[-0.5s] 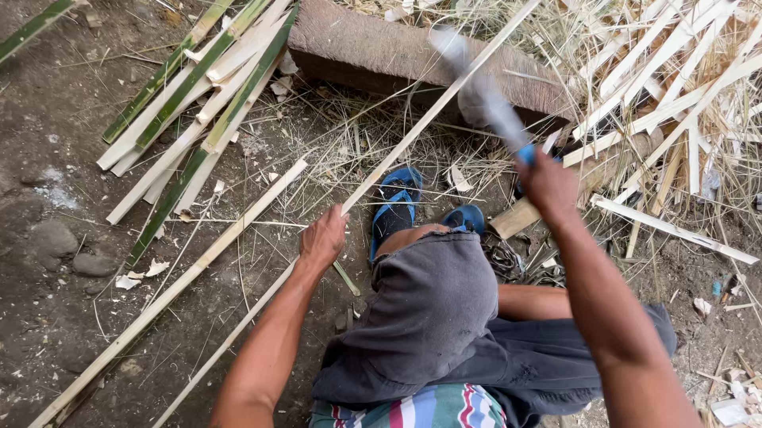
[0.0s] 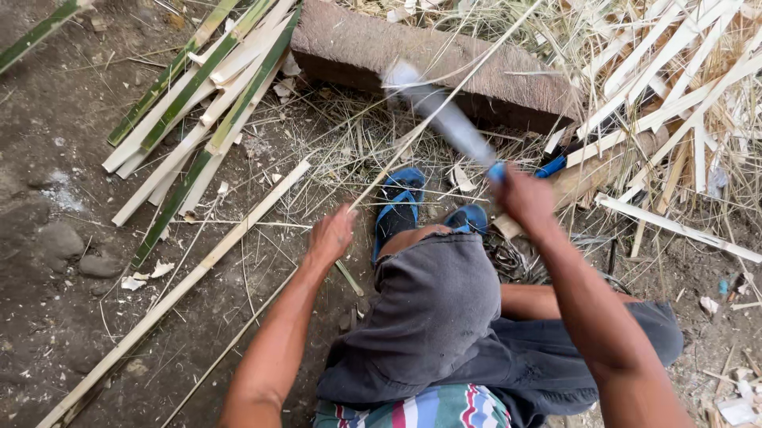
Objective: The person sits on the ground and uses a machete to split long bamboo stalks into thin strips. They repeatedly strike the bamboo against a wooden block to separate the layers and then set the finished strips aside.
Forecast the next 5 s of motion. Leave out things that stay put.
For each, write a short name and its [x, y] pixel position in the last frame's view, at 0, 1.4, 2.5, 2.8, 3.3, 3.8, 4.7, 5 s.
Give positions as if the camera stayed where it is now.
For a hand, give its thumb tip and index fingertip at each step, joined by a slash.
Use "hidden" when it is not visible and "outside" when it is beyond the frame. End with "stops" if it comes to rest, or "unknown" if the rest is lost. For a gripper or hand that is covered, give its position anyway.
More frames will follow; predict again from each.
machete with blue handle: [452, 127] [437, 132] [435, 127] [398, 169] [397, 167] [461, 113] [597, 91] [531, 124]
long thin bamboo strip with green back: [354, 206] [339, 204] [348, 207] [345, 211] [345, 212] [345, 210] [327, 233] [318, 234]
left hand: [351, 212]/[350, 217] [338, 211]/[333, 201] [352, 210]/[352, 220] [356, 203]/[350, 211] [358, 204]/[354, 196] [392, 165]/[390, 143] [347, 217]/[344, 220] [383, 174]/[382, 175]
right hand: [489, 175]/[509, 180] [480, 181]/[499, 182] [477, 182]/[496, 178] [460, 205]/[467, 198] [443, 210]/[459, 204] [482, 167]/[504, 175] [582, 129]/[592, 145] [520, 170]/[530, 178]

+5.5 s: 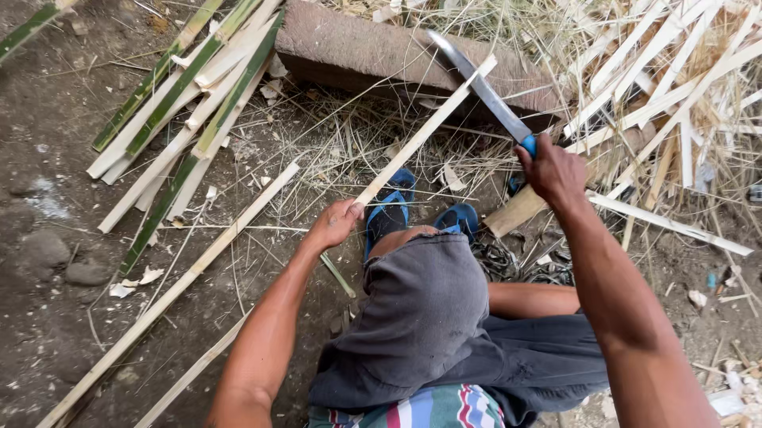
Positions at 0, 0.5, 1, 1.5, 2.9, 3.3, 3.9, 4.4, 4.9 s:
machete with blue handle: [489, 97] [463, 130] [519, 97] [549, 82] [481, 86] [364, 176] [474, 93] [397, 161] [403, 143]
long thin bamboo strip with green back: [307, 250] [302, 258] [299, 263] [294, 263] [277, 254] [268, 261] [251, 288] [203, 335] [186, 360]
left hand: [358, 204]/[357, 219] [354, 204]/[352, 211] [353, 208]/[352, 202] [353, 210]/[351, 192] [341, 190]/[337, 193] [338, 185]/[339, 196] [346, 184]/[348, 167] [307, 235]/[298, 233] [296, 259]/[287, 250]
right hand: [507, 154]/[525, 162] [487, 191]/[506, 192] [528, 154]/[545, 162] [544, 138]/[561, 154] [508, 138]/[530, 145] [418, 217]/[439, 214] [499, 149]/[522, 154] [463, 210]/[472, 201] [462, 198]/[466, 177]

